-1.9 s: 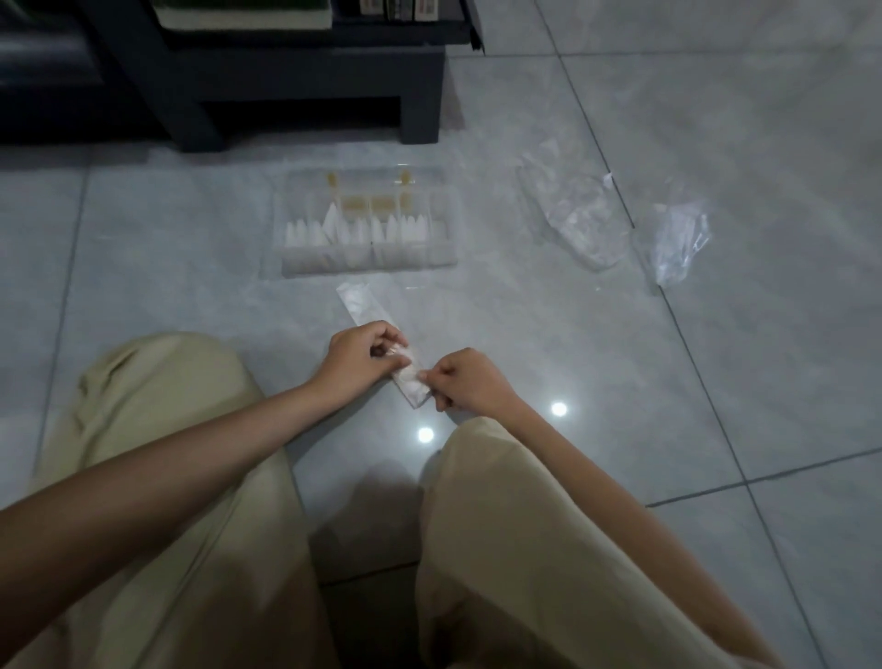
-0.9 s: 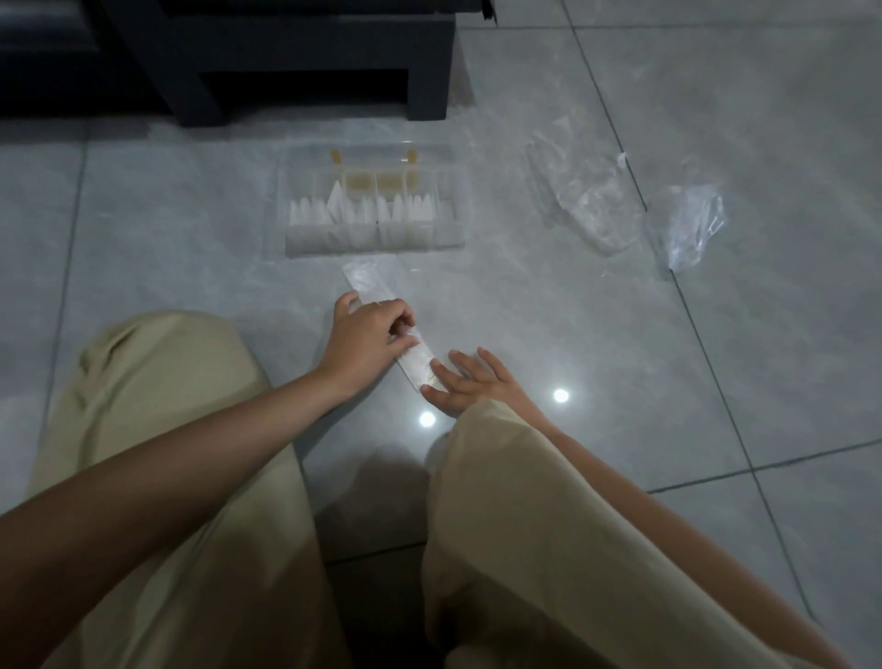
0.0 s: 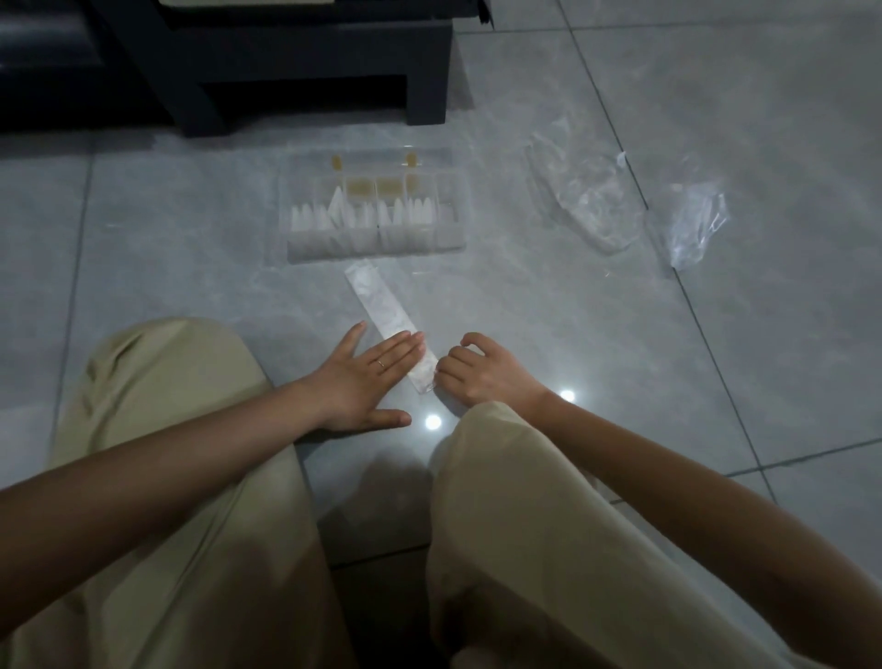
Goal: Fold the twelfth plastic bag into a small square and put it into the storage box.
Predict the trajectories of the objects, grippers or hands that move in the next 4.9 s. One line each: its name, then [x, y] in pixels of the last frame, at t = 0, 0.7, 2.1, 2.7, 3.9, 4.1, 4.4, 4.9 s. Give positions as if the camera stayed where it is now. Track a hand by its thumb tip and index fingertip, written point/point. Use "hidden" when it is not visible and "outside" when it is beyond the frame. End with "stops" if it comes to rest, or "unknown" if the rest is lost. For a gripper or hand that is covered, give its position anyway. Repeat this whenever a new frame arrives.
translucent white plastic bag: [391, 326] [448, 337] [456, 333] [465, 333] [456, 336] stops
left hand: [412, 416]/[422, 339] [438, 360]/[432, 375] [444, 322]/[436, 326] [454, 323]/[439, 328] [441, 330]/[438, 325] [455, 346]/[449, 289] [421, 413]/[432, 336] [427, 406]/[440, 331]
right hand: [447, 367]/[451, 376] [458, 332]/[453, 342] [490, 319]/[489, 329] [508, 330]/[498, 313] [466, 366]/[470, 320] [466, 365]/[473, 316] [467, 363]/[471, 316] [486, 314]/[498, 299]

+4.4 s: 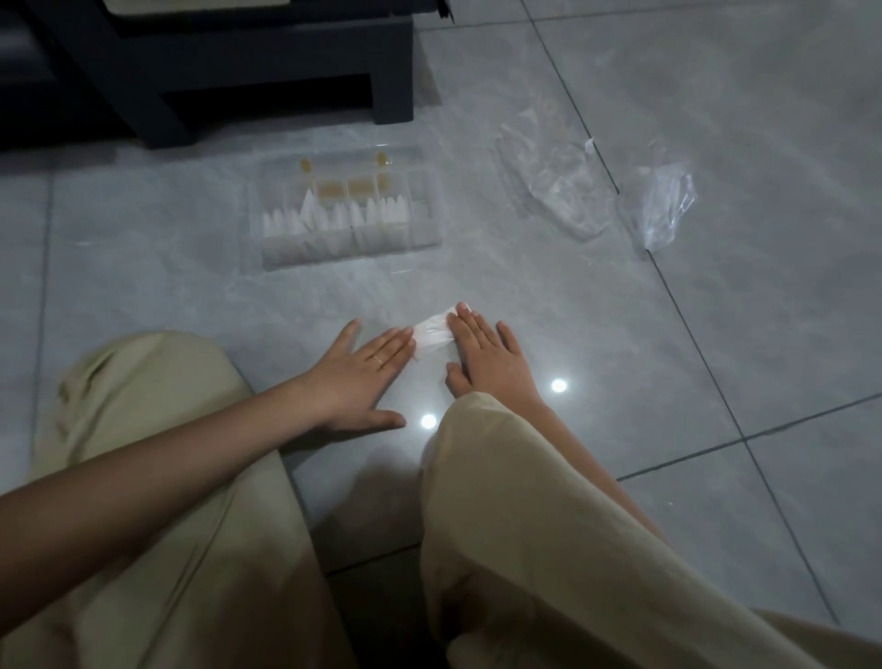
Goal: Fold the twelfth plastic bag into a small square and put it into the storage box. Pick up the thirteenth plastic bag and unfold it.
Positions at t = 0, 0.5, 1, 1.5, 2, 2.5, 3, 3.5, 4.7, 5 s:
translucent white plastic bag: [434, 331] [435, 330] [436, 333] [439, 333] [396, 324] [416, 331] [412, 314] [413, 222] hidden hidden
left hand: [408, 411]/[415, 334] [414, 404]/[421, 329] [401, 408]/[426, 348] [418, 374]/[413, 353] [398, 315]/[390, 306] [394, 312]/[408, 302] [397, 318]/[398, 294] [397, 193]/[406, 208] [439, 223]/[454, 225] [437, 253]/[447, 225]
right hand: [451, 359]/[452, 311] [467, 308]/[478, 293] [454, 321]/[456, 309] [449, 307]/[446, 305] [400, 325]/[409, 312] [433, 322]/[416, 324] [426, 293]/[421, 300] [419, 193]/[418, 218] [469, 173]/[454, 187] [538, 212]/[530, 193]

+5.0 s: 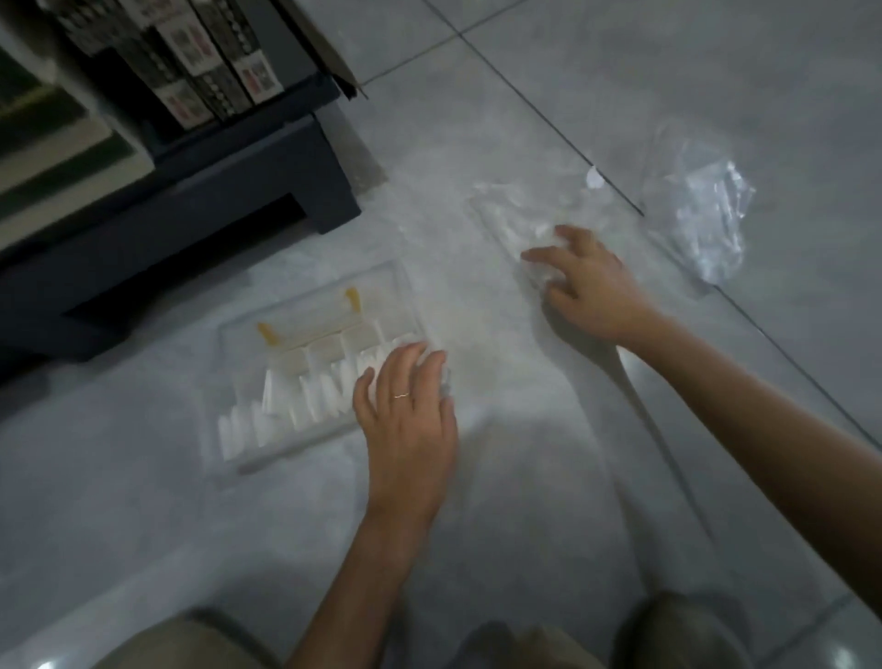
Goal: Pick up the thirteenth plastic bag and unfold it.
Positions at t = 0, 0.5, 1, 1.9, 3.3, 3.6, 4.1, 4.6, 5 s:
clear plastic bag with handles: [540, 240] [541, 278] [527, 394] [546, 484] [552, 431] [555, 431] [557, 472] [517, 379] [519, 378]
left hand: [441, 396]/[442, 359] [476, 357]/[455, 312] [501, 362]/[497, 353] [464, 369]/[480, 396] [489, 409]/[483, 379] [479, 405]/[475, 403] [451, 400]/[459, 400] [415, 396]/[417, 394] [418, 403]/[421, 402]
right hand: [549, 283]/[530, 257] [516, 367]/[517, 308] [556, 388]/[582, 318] [572, 435]/[585, 374] [627, 321]/[617, 334] [641, 327]/[637, 338] [631, 323]/[598, 325] [606, 452]/[606, 404] [617, 405]/[596, 388]

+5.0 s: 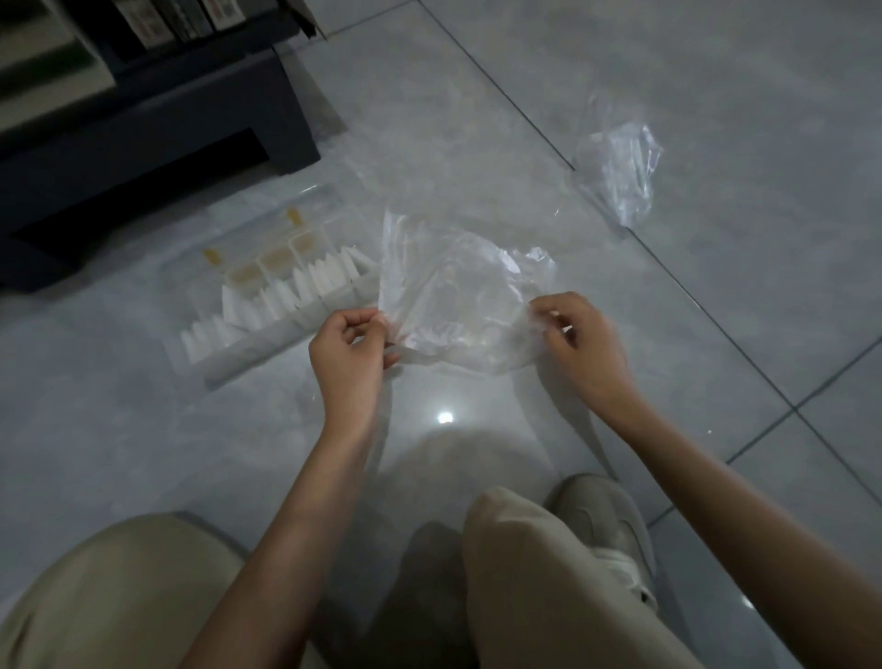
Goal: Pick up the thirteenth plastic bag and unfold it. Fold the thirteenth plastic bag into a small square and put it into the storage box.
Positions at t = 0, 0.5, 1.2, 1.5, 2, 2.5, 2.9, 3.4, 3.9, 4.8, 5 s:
clear plastic bag with handles: [462, 297] [484, 346] [478, 351] [489, 341] [482, 329] [457, 332] [478, 331] [474, 331] [470, 328] [470, 352] [471, 351]
left hand: [372, 318]/[375, 314] [384, 384]/[372, 381] [383, 293]/[394, 311] [389, 295]/[397, 315] [406, 303]/[376, 278] [446, 348]/[407, 283] [457, 377]/[438, 318] [449, 422]/[449, 375] [441, 401]/[446, 398] [411, 348]/[392, 342] [414, 339]/[392, 331]
right hand: [545, 322]/[527, 307] [582, 390]/[590, 306] [575, 289]/[581, 285] [596, 264]/[599, 263] [583, 249]/[579, 217] [474, 307]/[470, 262] [510, 339]/[506, 289] [590, 333]/[587, 289] [495, 423]/[490, 365] [546, 342]/[553, 344] [540, 336]/[563, 341]

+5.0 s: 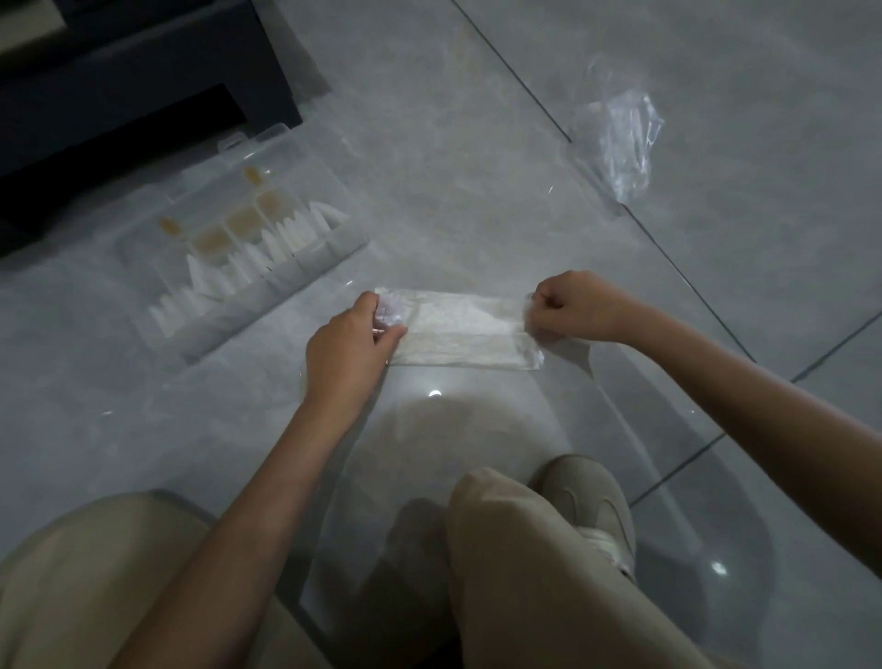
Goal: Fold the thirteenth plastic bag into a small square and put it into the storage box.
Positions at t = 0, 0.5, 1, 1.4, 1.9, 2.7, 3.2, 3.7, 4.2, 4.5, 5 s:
clear plastic bag with handles: [459, 330] [461, 326] [473, 326] [469, 326] [474, 328] [466, 318] [460, 311] [463, 308] [464, 307] stops
left hand: [400, 317]/[377, 308] [404, 304]/[374, 292] [426, 336]/[431, 291] [431, 341]/[422, 286] [421, 347]/[401, 279] [410, 346]/[415, 342] [397, 307]/[392, 294] [393, 285]/[393, 278] [385, 280]/[380, 276] [425, 335]/[414, 283] [419, 338]/[400, 280]
right hand: [530, 315]/[553, 322] [533, 296]/[556, 315] [535, 296]/[562, 312] [533, 294]/[549, 267] [528, 347]/[546, 291] [477, 377]/[476, 347] [501, 308]/[493, 312] [493, 289]/[511, 288] [500, 288]/[514, 291] [501, 290]/[515, 293] [435, 333]/[442, 293]

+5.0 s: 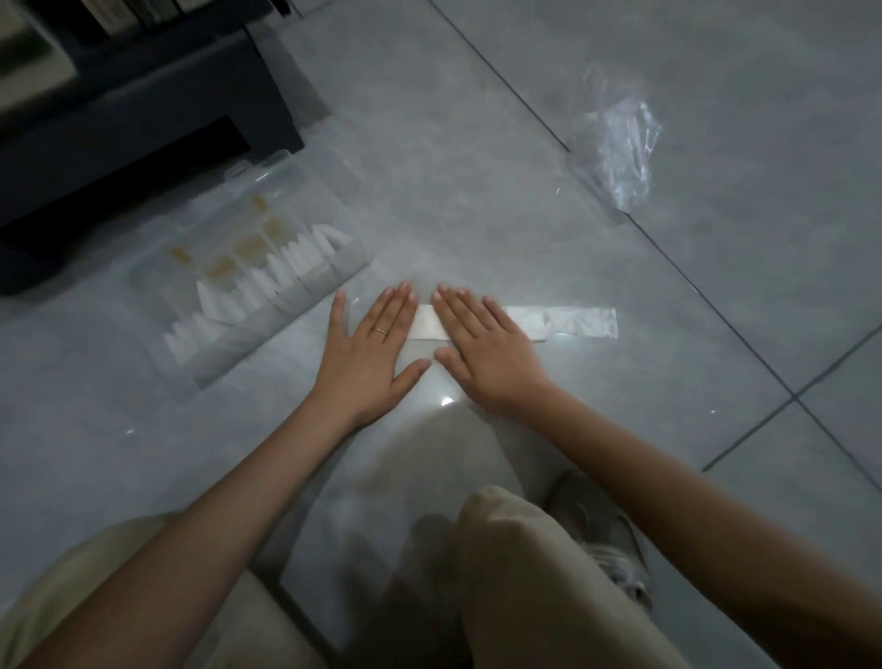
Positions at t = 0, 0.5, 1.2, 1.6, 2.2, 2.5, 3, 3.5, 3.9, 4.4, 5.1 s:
clear plastic bag with handles: [475, 323] [479, 322] [448, 328] [455, 335] [456, 332] [444, 327] [447, 328] [445, 324] [444, 325] [453, 331] [441, 327]
left hand: [426, 354]/[405, 297] [422, 357]/[400, 298] [480, 389]/[466, 339] [482, 395]/[466, 341] [483, 395]/[467, 340] [489, 387]/[471, 351] [487, 341]/[477, 342] [479, 331]/[472, 340] [476, 331]/[470, 337] [473, 328]/[461, 325] [486, 399]/[475, 339]
right hand: [440, 349]/[446, 308] [535, 317]/[534, 283] [510, 365]/[508, 324] [518, 381]/[496, 328] [558, 360]/[516, 365] [504, 351]/[528, 369] [505, 339]/[520, 352] [509, 339]/[519, 348] [555, 375]/[515, 352] [566, 393]/[510, 370] [536, 333]/[536, 347]

